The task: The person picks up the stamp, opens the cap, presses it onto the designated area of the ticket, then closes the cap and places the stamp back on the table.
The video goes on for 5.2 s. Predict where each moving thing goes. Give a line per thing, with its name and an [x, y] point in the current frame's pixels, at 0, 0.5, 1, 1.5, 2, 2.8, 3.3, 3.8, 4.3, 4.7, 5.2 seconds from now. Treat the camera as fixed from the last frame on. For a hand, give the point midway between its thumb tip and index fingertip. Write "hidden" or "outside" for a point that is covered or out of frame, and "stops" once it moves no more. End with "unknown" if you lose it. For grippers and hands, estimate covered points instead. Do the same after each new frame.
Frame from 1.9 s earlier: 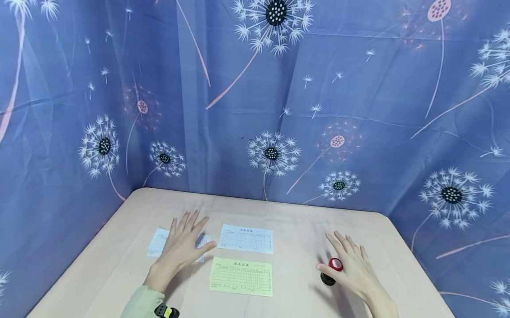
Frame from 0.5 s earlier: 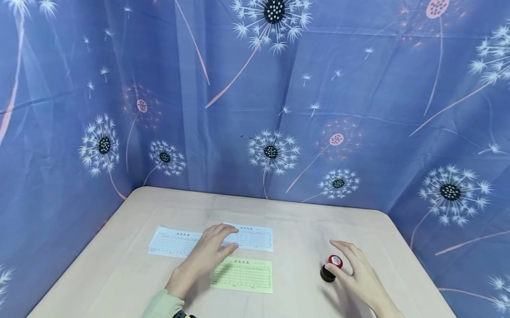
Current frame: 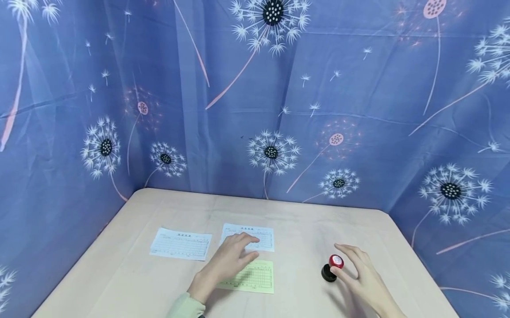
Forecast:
left hand: [261, 247] [276, 254] [289, 262] [296, 268] [297, 272] [293, 271] [303, 273] [310, 273] [315, 271] [322, 269] [325, 268]

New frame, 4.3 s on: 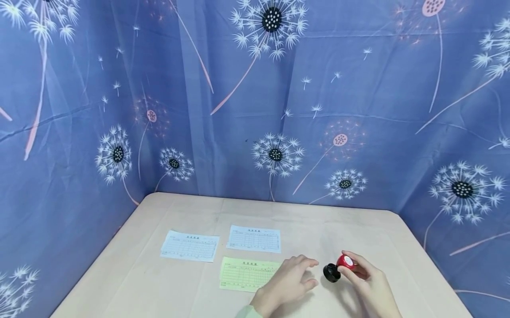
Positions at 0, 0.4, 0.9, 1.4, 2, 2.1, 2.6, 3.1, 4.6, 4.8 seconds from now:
red and black stamp: [339, 267] [338, 267] [339, 266] [338, 265] [340, 265] [341, 265] [344, 266] [346, 266] [360, 265] [359, 266]
left hand: [321, 272] [328, 270] [331, 269] [336, 271] [337, 273] [339, 274] [337, 270] [338, 267] [336, 273] [334, 273]
right hand: [343, 260] [343, 260] [345, 259] [345, 260] [346, 259] [347, 260] [353, 261] [356, 260] [372, 259] [371, 260]

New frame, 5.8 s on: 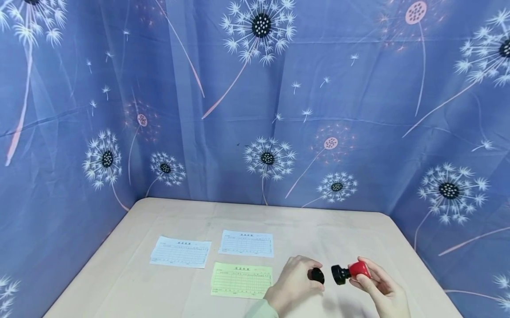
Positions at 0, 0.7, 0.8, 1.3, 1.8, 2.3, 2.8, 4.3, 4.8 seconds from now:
red and black stamp: [351, 272] [351, 273] [351, 273] [346, 272] [343, 271] [339, 271] [333, 271] [291, 266] [278, 269]
left hand: [326, 277] [324, 276] [324, 277] [313, 270] [277, 266] [236, 272] [230, 283] stops
right hand: [360, 265] [359, 265] [360, 266] [356, 265] [354, 265] [348, 264] [341, 265] [294, 262] [280, 266]

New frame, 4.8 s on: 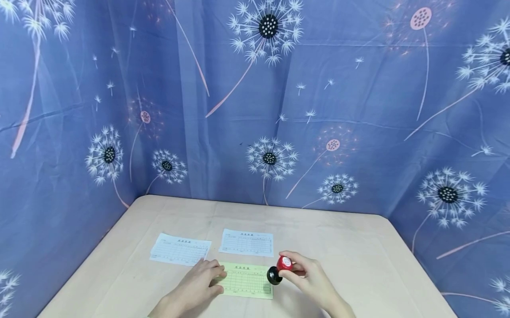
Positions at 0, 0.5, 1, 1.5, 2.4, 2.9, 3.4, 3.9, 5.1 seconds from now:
red and black stamp: [280, 269] [270, 271] [265, 273] [260, 274] stops
right hand: [282, 265] [272, 266] [264, 269] [259, 271] [257, 270] [258, 272] stops

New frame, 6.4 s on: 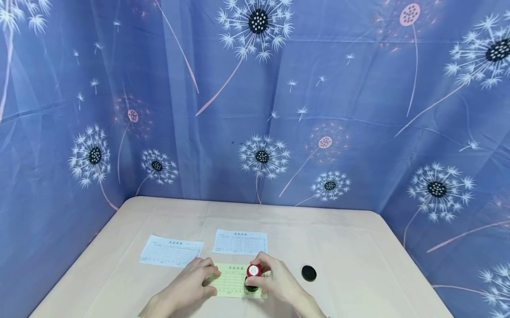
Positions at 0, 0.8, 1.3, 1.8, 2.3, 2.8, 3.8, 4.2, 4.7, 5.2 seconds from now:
red and black stamp: [253, 276] [253, 275] [253, 275] [255, 267] [262, 259] [266, 254] [264, 245] stops
left hand: [224, 285] [224, 285] [223, 277] [220, 284] [222, 284] [225, 262] [227, 241] stops
right hand: [251, 276] [251, 276] [251, 275] [254, 266] [262, 255] [265, 251] [264, 243] stops

